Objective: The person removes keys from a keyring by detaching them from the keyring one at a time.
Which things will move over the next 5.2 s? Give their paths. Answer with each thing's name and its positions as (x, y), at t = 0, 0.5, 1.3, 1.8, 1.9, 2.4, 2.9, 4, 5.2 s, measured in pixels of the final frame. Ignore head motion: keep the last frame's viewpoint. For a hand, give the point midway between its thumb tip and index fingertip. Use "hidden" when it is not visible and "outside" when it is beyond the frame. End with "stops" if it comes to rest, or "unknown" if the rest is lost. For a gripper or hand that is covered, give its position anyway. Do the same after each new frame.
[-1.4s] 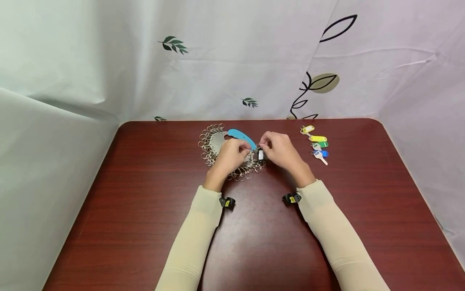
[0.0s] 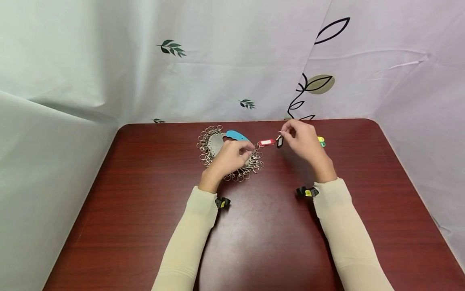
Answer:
key with black tag: (280, 141) (313, 149) (336, 162) hidden hidden hidden hidden (324, 164) (324, 164)
left hand: (250, 151) (236, 152) (208, 162) (209, 166) (210, 166) (223, 164) (231, 162) (243, 157) (250, 152)
right hand: (281, 132) (316, 137) (339, 156) (320, 160) (319, 160) (309, 155) (272, 140) (258, 145) (253, 148)

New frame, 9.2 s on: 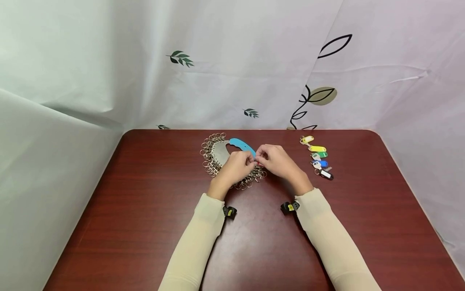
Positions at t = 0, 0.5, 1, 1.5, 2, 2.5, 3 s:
key with red tag: hidden hidden (266, 158) (277, 156) (302, 163) (329, 172) (337, 186)
left hand: (252, 165) (250, 163) (256, 165) (249, 158) (225, 159) (202, 171) (197, 179)
right hand: (254, 158) (255, 158) (263, 153) (273, 152) (300, 153) (329, 166) (335, 179)

